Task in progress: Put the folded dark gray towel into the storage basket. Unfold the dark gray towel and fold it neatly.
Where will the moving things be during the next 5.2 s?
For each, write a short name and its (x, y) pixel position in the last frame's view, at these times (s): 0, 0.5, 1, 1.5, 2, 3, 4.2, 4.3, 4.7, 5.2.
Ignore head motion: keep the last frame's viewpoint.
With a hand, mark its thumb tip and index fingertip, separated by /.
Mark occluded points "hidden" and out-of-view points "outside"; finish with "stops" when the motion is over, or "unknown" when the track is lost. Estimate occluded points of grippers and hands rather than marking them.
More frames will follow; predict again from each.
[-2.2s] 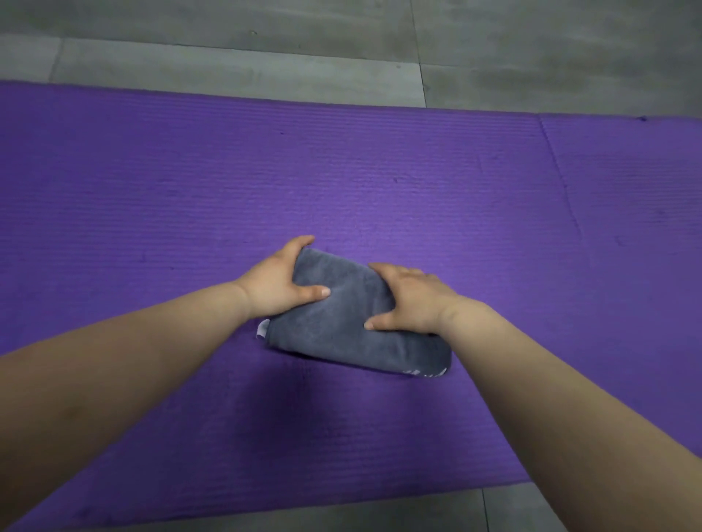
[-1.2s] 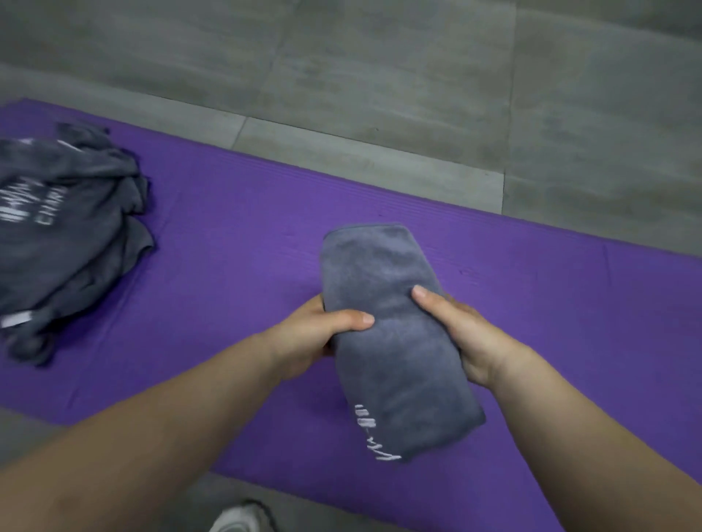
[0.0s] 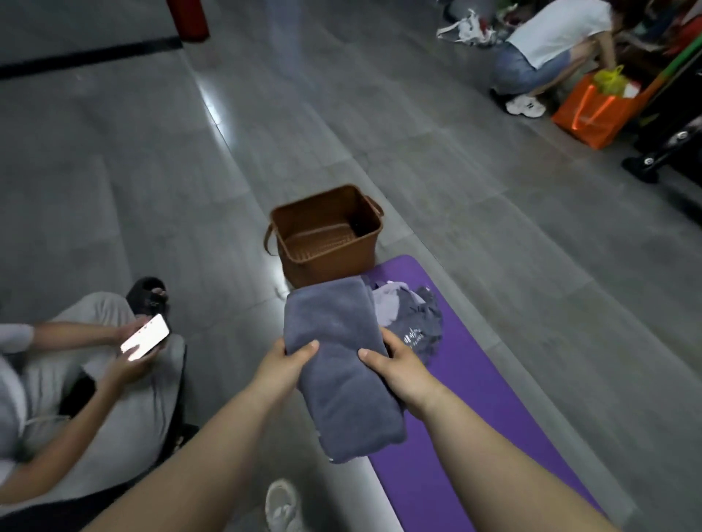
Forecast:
folded dark gray towel: (343, 367) (316, 243) (316, 227) (302, 256) (300, 260) (297, 250) stops
dark gray towel with white logo: (417, 327) (417, 327) (417, 327) (417, 327) (417, 327) (417, 327) (388, 347) (390, 347) (393, 348) (394, 328)
left hand: (329, 335)/(320, 333) (278, 215)/(281, 214) (277, 219)/(275, 213) (282, 233)/(284, 229) (280, 234)/(283, 228) (325, 243)/(331, 245) (357, 315)/(372, 314) (361, 317)/(369, 316) (394, 309)/(397, 305) (399, 300)/(405, 302)
right hand: (358, 351)/(353, 333) (322, 219)/(321, 210) (314, 212)/(320, 205) (301, 244)/(306, 238) (301, 252)/(305, 235) (354, 219)/(355, 216) (403, 317)/(409, 314) (404, 319)/(408, 317) (395, 331)/(396, 335) (420, 330)/(418, 328)

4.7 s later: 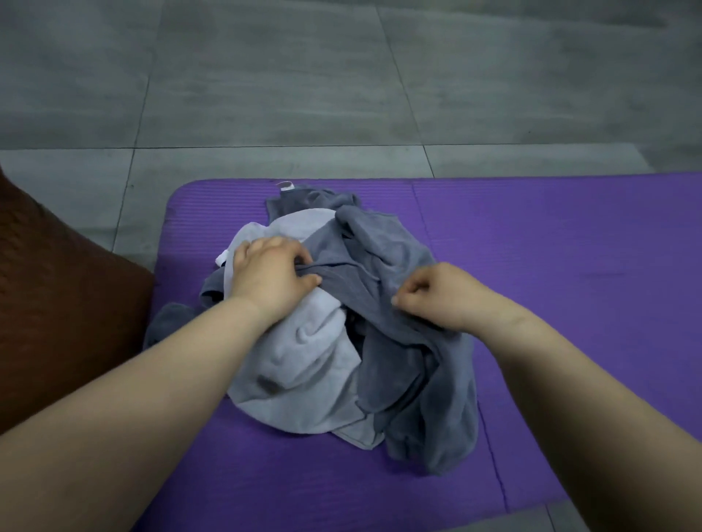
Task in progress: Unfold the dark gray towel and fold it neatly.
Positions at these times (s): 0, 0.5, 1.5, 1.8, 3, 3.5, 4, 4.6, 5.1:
dark gray towel with white logo: (404, 324) (503, 256) hidden hidden hidden hidden hidden (665, 277) (663, 288)
left hand: (320, 269)/(310, 257) (418, 188)/(406, 186) unknown
right hand: (393, 298)/(396, 301) (490, 214)/(457, 220) unknown

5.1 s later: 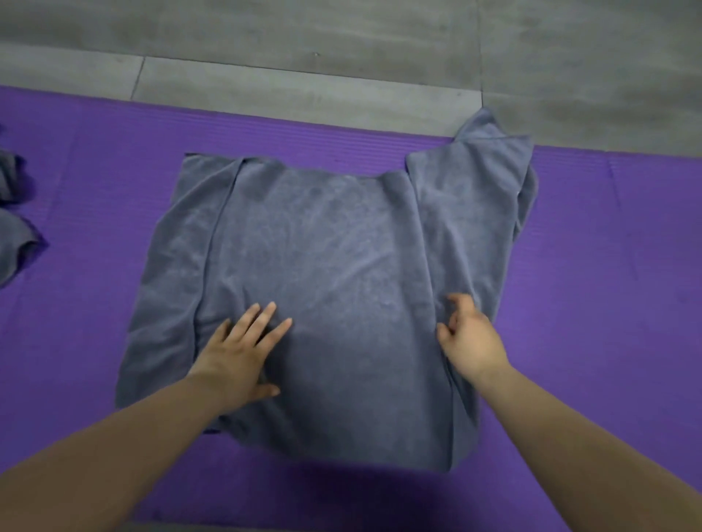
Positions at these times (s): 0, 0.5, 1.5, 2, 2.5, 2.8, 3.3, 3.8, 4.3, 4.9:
dark gray towel with white logo: (335, 302) (342, 310) (375, 302) (410, 315) (414, 316) (430, 319) (442, 317) (440, 316) (450, 313) (422, 318)
left hand: (287, 388)/(291, 301) (274, 387)/(277, 305) (395, 336)/(394, 275) (398, 321)/(392, 270) (413, 324)/(417, 260) (436, 339)/(420, 285) (436, 321)/(437, 262) (437, 322)/(439, 264) (437, 317)/(440, 251) (200, 266)/(185, 227)
right hand: (437, 320)/(445, 297) (528, 329)/(541, 343) (505, 307)/(522, 289) (700, 348)/outside (699, 341)/outside (616, 284)/(659, 290) (668, 241)/(659, 247) (637, 265)/(633, 228) (623, 244)/(632, 198) (482, 282)/(473, 231)

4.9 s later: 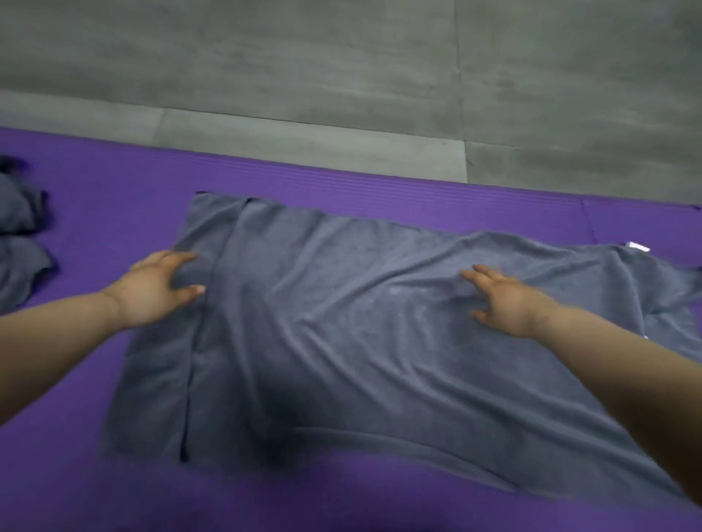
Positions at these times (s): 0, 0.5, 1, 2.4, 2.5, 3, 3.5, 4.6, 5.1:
dark gray towel with white logo: (411, 346) (395, 338) (390, 348) (354, 333) (354, 336) (374, 348) stops
left hand: (201, 291)/(190, 255) (138, 415)/(116, 395) (82, 459)/(49, 466) (168, 310)/(148, 313) (165, 292)/(154, 297) (176, 319)/(157, 313) (286, 389)/(320, 338) (432, 376)/(433, 322) (184, 360)/(188, 321)
right hand: (467, 311)/(458, 264) (283, 365)/(313, 326) (286, 379)/(313, 346) (267, 339)/(297, 305) (261, 339)/(292, 299) (318, 346)/(326, 294) (693, 493)/(699, 465) (665, 445)/(668, 451) (387, 364)/(376, 318)

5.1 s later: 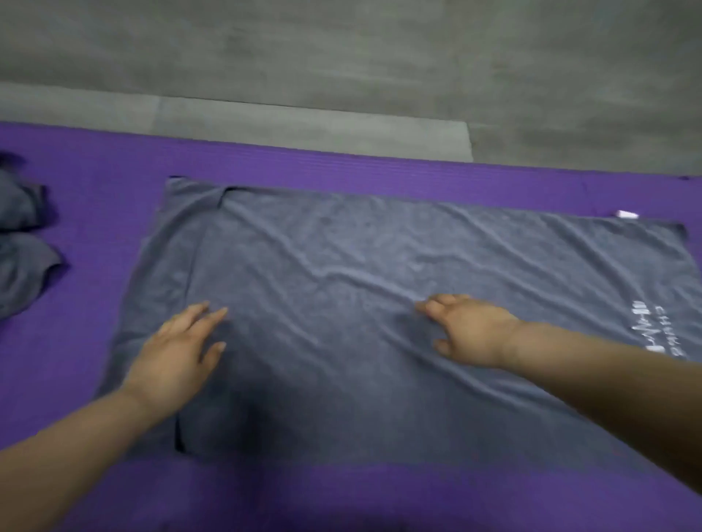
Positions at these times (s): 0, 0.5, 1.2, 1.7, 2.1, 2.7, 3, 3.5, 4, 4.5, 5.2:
dark gray towel with white logo: (411, 329) (424, 328) (393, 305) (447, 341) (519, 329) (483, 312) (494, 324) (519, 335) (525, 335) (527, 325) (549, 324)
left hand: (218, 347)/(216, 308) (115, 405)/(75, 425) (67, 424)/(94, 390) (373, 373)/(367, 341) outside (639, 368)/(627, 351) (632, 331)/(628, 298) (688, 217)/(673, 212) (695, 250)/(701, 215) (524, 273)/(504, 241) (469, 341)/(448, 333)
right hand: (422, 337)/(405, 295) (162, 302)/(175, 285) (169, 261)/(170, 256) (427, 199)/(431, 207) (669, 260)/(683, 265) outside outside outside outside outside outside

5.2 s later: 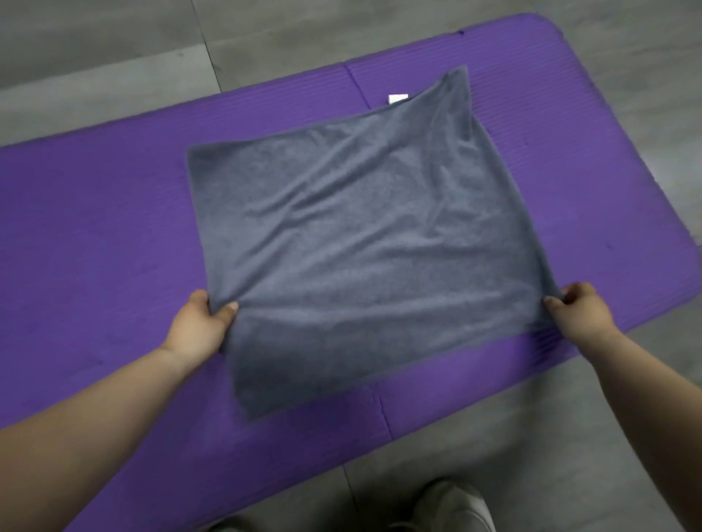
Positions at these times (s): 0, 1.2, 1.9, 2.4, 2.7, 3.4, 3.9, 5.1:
dark gray towel with white logo: (367, 241) (356, 252) (354, 261) (355, 258) (356, 252) (354, 254) (356, 264) (358, 286)
left hand: (233, 304)/(221, 302) (182, 148)/(162, 145) (234, 223)/(200, 182) (233, 224)/(198, 179) (229, 239)/(199, 196) (233, 418)/(207, 443) (254, 501)/(267, 450) (170, 423)/(180, 412)
right hand: (546, 301)/(555, 302) (463, 82)/(459, 79) (457, 130)/(466, 123) (450, 112)/(457, 106) (416, 244)/(417, 202) (381, 332)/(370, 286) (447, 397)/(428, 351) (549, 351)/(549, 343)

